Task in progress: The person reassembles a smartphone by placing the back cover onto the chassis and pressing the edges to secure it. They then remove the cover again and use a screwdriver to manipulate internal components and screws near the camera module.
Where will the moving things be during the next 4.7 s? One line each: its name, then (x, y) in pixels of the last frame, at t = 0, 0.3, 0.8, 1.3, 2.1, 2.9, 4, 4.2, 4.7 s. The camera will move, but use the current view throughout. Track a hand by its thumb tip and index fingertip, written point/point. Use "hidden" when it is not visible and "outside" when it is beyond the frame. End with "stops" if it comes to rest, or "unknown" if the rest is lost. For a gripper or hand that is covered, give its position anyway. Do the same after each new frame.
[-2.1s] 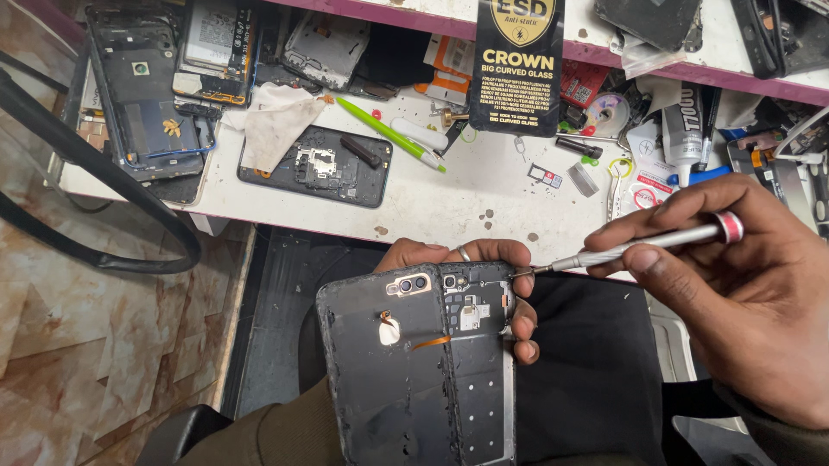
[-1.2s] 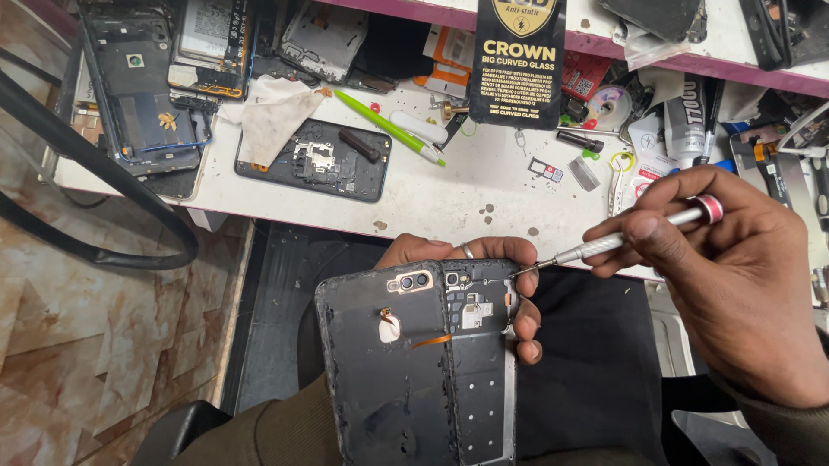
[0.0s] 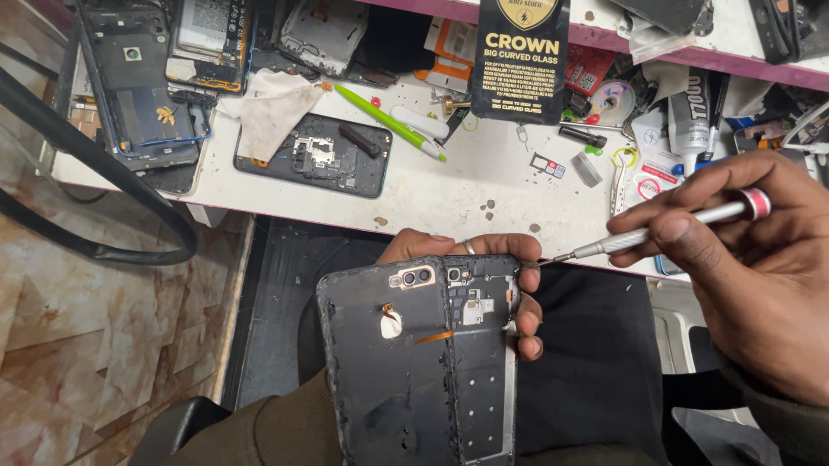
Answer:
opened black smartphone with back cover: (422, 359) (423, 359) (426, 359) (425, 360) (427, 363) (430, 366) (434, 370) stops
silver precision screwdriver with red cap: (644, 236) (637, 236) (638, 238) (646, 245) (642, 252) (633, 242) (602, 248) (609, 248) (640, 248)
left hand: (450, 250)/(523, 272) (447, 248)/(526, 270) (449, 246)/(530, 271) (446, 248)/(521, 272) (458, 257)/(529, 270) (461, 251)/(523, 281) (468, 248)/(510, 299) (467, 250)/(514, 301) (468, 252)/(523, 305)
right hand: (673, 212)/(684, 196) (663, 215)/(674, 201) (665, 214)/(672, 200) (667, 231)/(695, 204) (657, 237)/(683, 216) (644, 217)/(653, 219) (620, 210)/(608, 226) (623, 210)/(619, 225) (652, 203)/(664, 211)

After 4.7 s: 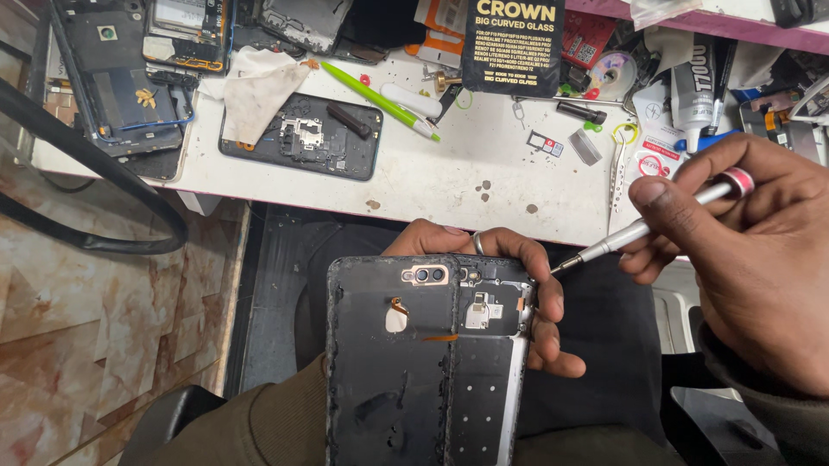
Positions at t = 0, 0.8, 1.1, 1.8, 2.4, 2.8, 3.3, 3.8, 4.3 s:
opened black smartphone with back cover: (429, 360) (431, 362) (434, 363) (440, 371) (444, 377) (454, 384) (445, 377) stops
silver precision screwdriver with red cap: (641, 229) (651, 234) (656, 236) (654, 244) (664, 247) (654, 252) (700, 253) (691, 304) (691, 298)
left hand: (460, 237)/(518, 292) (470, 242)/(548, 273) (482, 240)/(541, 285) (491, 254)/(522, 309) (494, 269)/(551, 315) (497, 274)/(533, 330) (488, 268)/(539, 316) (488, 264)/(556, 308) (492, 267)/(559, 306)
right hand: (654, 182)/(667, 190) (662, 182)/(684, 202) (661, 184)/(690, 199) (649, 184)/(680, 219) (663, 177)/(682, 222) (650, 187)/(668, 228) (761, 192)/(733, 220) (754, 268)/(702, 288) (731, 280)/(702, 296)

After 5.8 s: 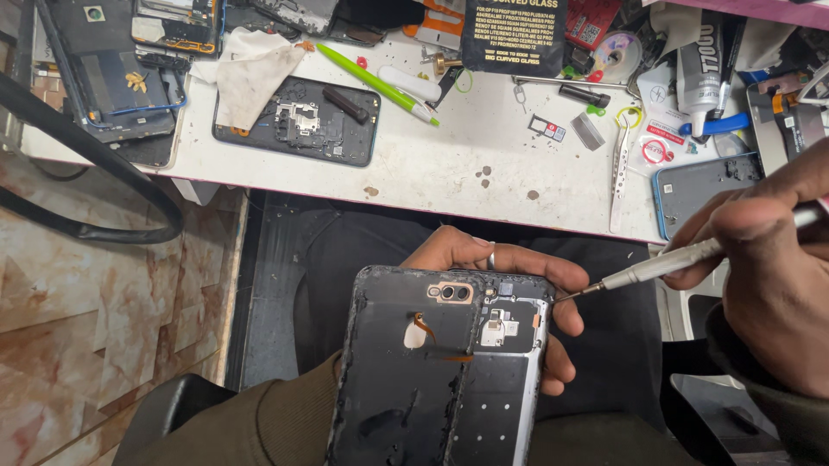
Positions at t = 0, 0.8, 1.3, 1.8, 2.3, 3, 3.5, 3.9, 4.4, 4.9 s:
opened black smartphone with back cover: (443, 368) (443, 371) (441, 371) (441, 371) (441, 370) (442, 371) (442, 371) (449, 379) (448, 386) (438, 366)
silver precision screwdriver with red cap: (697, 252) (691, 241) (692, 238) (691, 235) (689, 229) (691, 238) (690, 267) (690, 290) (697, 311) (689, 197)
left hand: (490, 252)/(569, 290) (492, 255)/(574, 297) (493, 253)/(573, 296) (491, 253)/(564, 295) (488, 250)/(564, 293) (502, 249)/(564, 286) (502, 259)/(568, 305) (510, 277)/(566, 317) (518, 286)/(552, 346) (489, 252)/(533, 302)
right hand: (740, 222)/(738, 203) (730, 195)/(728, 195) (738, 181)/(730, 183) (734, 183)/(732, 189) (725, 172)/(734, 180) (730, 182)/(727, 179) (716, 252)/(699, 253) (707, 319)/(696, 312) (750, 312)/(721, 306) (809, 138)/(740, 184)

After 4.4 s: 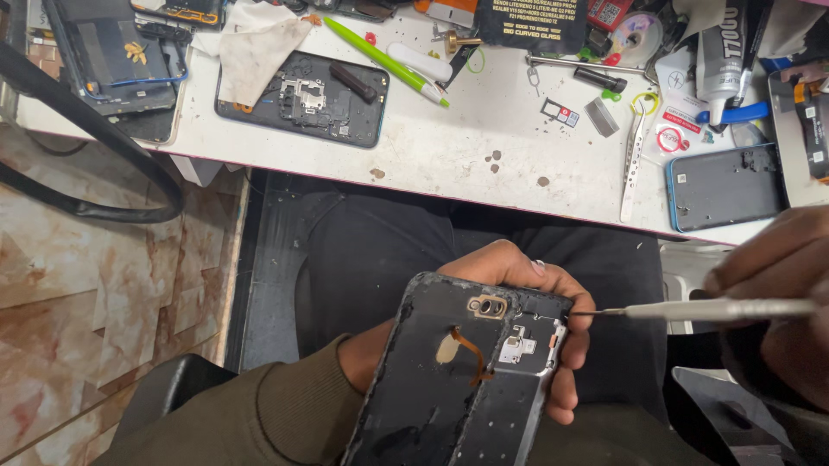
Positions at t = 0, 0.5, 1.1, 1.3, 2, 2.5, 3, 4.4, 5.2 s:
opened black smartphone with back cover: (461, 375) (453, 354) (449, 350) (448, 350) (450, 348) (446, 350) (453, 357) (443, 355) (443, 357)
silver precision screwdriver with red cap: (706, 309) (707, 193) (686, 275) (686, 274) (690, 273) (686, 280) (680, 306) (675, 299) (675, 289)
left hand: (533, 277)/(569, 337) (505, 242)/(551, 292) (491, 225)/(560, 263) (493, 224)/(560, 265) (488, 233)/(550, 270) (494, 229)/(557, 266) (505, 234)/(554, 287) (494, 229)/(554, 277) (494, 231)/(559, 278)
right hand: (761, 311)/(731, 305) outside/(761, 180) (804, 271)/(749, 239) (783, 281)/(750, 242) (775, 269)/(739, 232) (755, 274)/(715, 248) (712, 301)/(658, 291) (693, 288)/(686, 316) (640, 321)/(647, 294)

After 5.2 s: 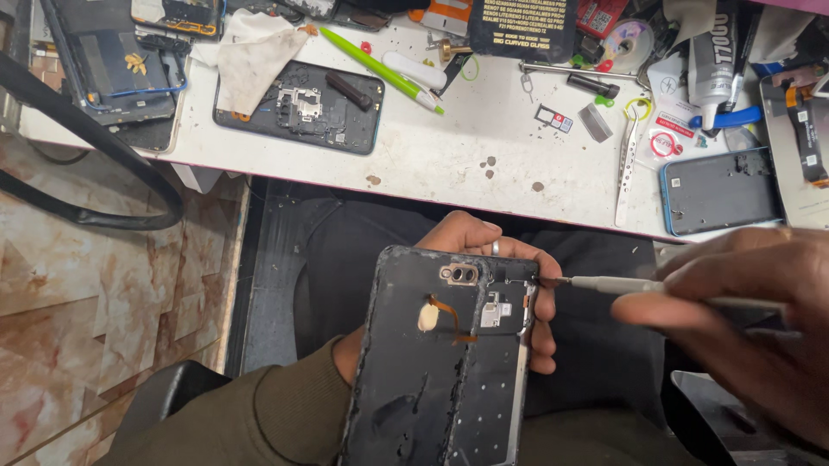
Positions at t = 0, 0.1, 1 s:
silver precision screwdriver with red cap: (674, 290) (672, 283) (638, 264)
left hand: (493, 233)/(558, 279) (486, 227)/(554, 270) (476, 223)/(551, 268)
right hand: (640, 322)/(646, 295) (635, 338)/(671, 267) (624, 293)/(652, 225)

